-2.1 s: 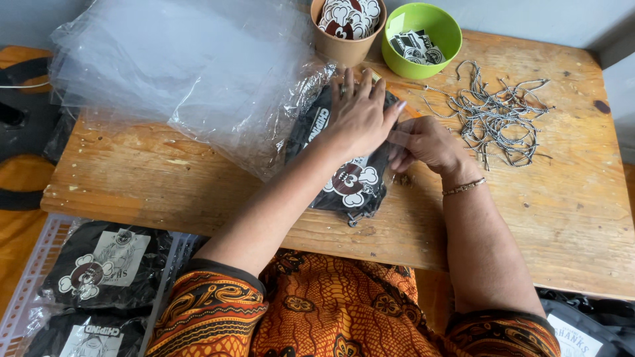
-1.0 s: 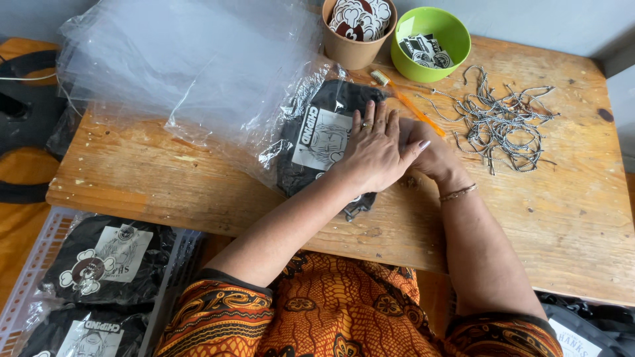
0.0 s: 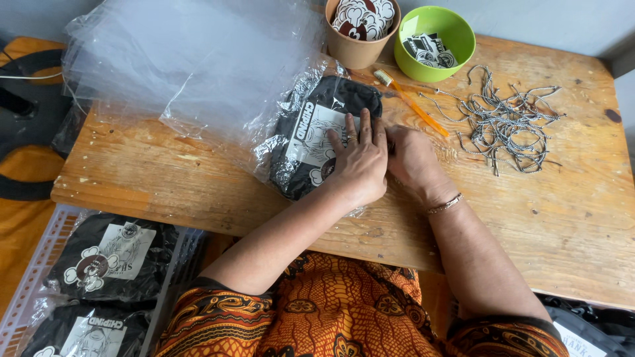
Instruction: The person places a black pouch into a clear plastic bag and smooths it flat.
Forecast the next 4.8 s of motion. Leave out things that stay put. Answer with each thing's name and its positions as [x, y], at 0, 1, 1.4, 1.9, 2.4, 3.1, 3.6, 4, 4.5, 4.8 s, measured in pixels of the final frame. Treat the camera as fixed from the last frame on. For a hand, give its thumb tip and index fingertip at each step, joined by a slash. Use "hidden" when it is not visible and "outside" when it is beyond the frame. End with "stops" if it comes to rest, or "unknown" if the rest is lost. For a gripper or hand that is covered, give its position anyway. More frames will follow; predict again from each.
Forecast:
black pouch with white label and stickers: [325, 140] [316, 133] [312, 131] [313, 128] [312, 128] [311, 122] [308, 122] [312, 126] stops
clear plastic bag: [288, 124] [285, 119] [280, 117] [281, 116] [278, 118] [276, 115] [272, 115] [277, 120] [281, 124] [283, 123]
left hand: [373, 177]/[376, 118] [354, 154]/[365, 110] [349, 142]/[367, 100] [348, 139]/[365, 94] [350, 142]/[364, 100] [349, 125]/[362, 95] [347, 129]/[360, 96] [373, 124]/[368, 110] [371, 106]/[353, 100] [392, 124]/[368, 109]
right hand: [375, 154]/[376, 142] [368, 165]/[363, 156] [346, 189]/[342, 183] [337, 192]/[330, 185] [341, 200]/[338, 193] [339, 203]/[340, 195] [341, 213]/[334, 202] [351, 205]/[351, 203] [389, 166]/[390, 169] [367, 156]/[369, 154]

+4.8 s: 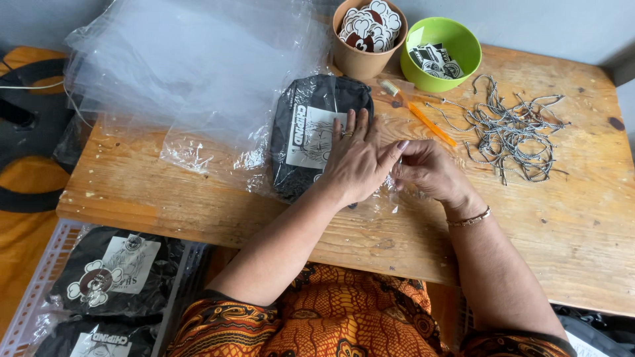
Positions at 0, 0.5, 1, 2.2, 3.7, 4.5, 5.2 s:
black pouch with white label and stickers: [322, 139] [315, 140] [304, 138] [351, 142] [302, 124] [342, 140] [335, 131]
clear plastic bag: [293, 136] [288, 137] [290, 140] [338, 142] [333, 140] [381, 150] [372, 144]
left hand: [405, 138]/[377, 121] [415, 150]/[378, 126] [411, 146]/[377, 120] [425, 160]/[399, 126] [420, 150]/[384, 98] [388, 125]/[366, 106] [408, 140]/[378, 112]
right hand: [377, 168]/[379, 165] [381, 177]/[371, 174] [374, 160]/[368, 153] [405, 177]/[400, 163] [387, 179]/[383, 155] [396, 168]/[393, 159] [383, 151]/[384, 143]

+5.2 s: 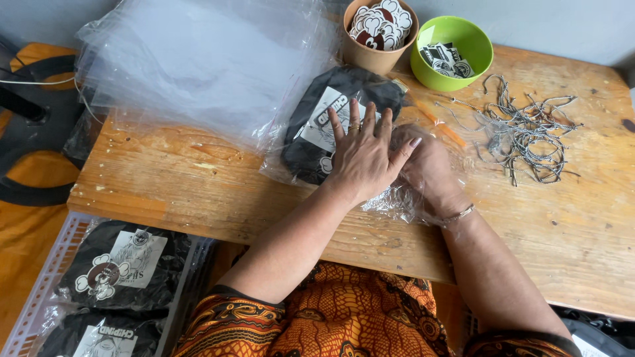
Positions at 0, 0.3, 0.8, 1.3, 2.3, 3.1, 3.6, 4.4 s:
black pouch with white label and stickers: [343, 129] [324, 127] [323, 128] [320, 128] [321, 128] [339, 138] [340, 141] [345, 172]
clear plastic bag: [381, 143] [368, 144] [367, 145] [370, 152] [364, 150] [375, 149] [378, 152] [389, 175]
left hand: [418, 138]/[387, 111] [419, 142]/[387, 111] [423, 143]/[387, 115] [418, 146]/[400, 122] [385, 160]/[386, 134] [342, 133]/[321, 109] [375, 94]/[366, 75] [388, 110]/[378, 102]
right hand: [391, 150]/[392, 143] [392, 154]/[391, 144] [391, 158]/[386, 142] [409, 158]/[401, 137] [393, 147]/[390, 130] [414, 180]/[408, 152] [376, 181]/[383, 160] [387, 187]/[403, 156]

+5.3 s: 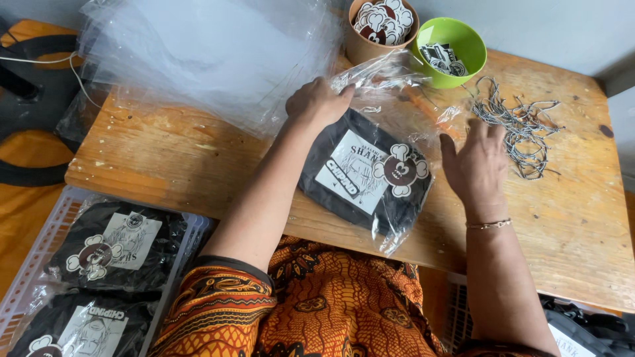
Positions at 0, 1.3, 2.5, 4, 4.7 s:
clear plastic bag: [379, 149] [384, 119] [379, 120] [380, 126] [377, 126]
left hand: [357, 92]/[327, 96] [392, 114]/[382, 85] [361, 115]/[356, 111] [369, 112]/[359, 86] [384, 118]/[368, 114]
right hand: [441, 140]/[470, 124] [404, 125]/[416, 89] [365, 152]/[391, 109] [410, 133]/[422, 120] [378, 156]/[383, 140]

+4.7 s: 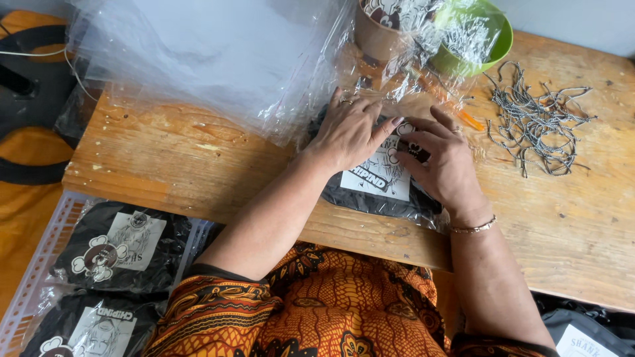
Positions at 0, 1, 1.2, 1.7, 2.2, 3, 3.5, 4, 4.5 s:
black pouch with white label and stickers: [379, 167] [376, 164] [382, 168] [377, 166] [376, 164] [378, 180] [383, 200] [380, 197] [380, 194]
clear plastic bag: [391, 123] [390, 121] [392, 122] [389, 121] [389, 120] [389, 140] [387, 163] stops
left hand: [400, 115]/[381, 108] [398, 118]/[383, 99] [388, 124]/[379, 101] [390, 124]/[381, 102] [370, 109]/[357, 91] [420, 162]/[399, 128] [394, 121]/[388, 103] [388, 111]/[377, 86] [382, 106]/[381, 76]
right hand: [391, 155]/[397, 138] [385, 143]/[395, 117] [408, 128]/[420, 108] [385, 146]/[411, 111] [384, 150]/[414, 110] [401, 162]/[411, 136] [401, 130]/[398, 105] [435, 112]/[443, 97] [412, 124]/[418, 98]

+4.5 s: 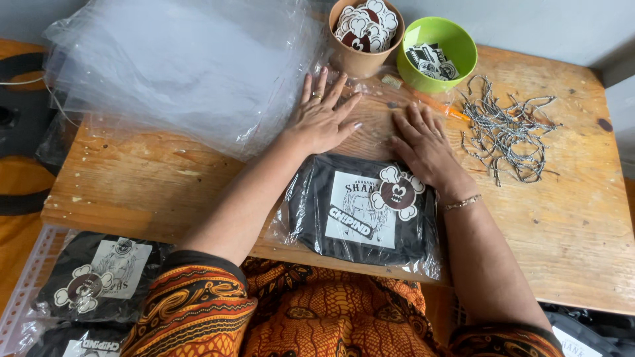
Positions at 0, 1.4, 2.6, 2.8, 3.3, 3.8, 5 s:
black pouch with white label and stickers: [362, 208] [362, 206] [364, 207] [364, 206] [363, 207] [372, 213] [368, 189]
left hand: [358, 124]/[357, 95] [350, 99]/[350, 82] [334, 133]/[320, 136] [313, 133]/[297, 142] [324, 139]/[310, 148] [321, 130]/[323, 131] [289, 187]/[309, 191]
right hand: [388, 140]/[393, 114] [446, 131]/[462, 152] [448, 142]/[465, 160] [437, 157]/[449, 191] [439, 151]/[441, 157] [450, 147]/[445, 153] [465, 216]/[457, 215]

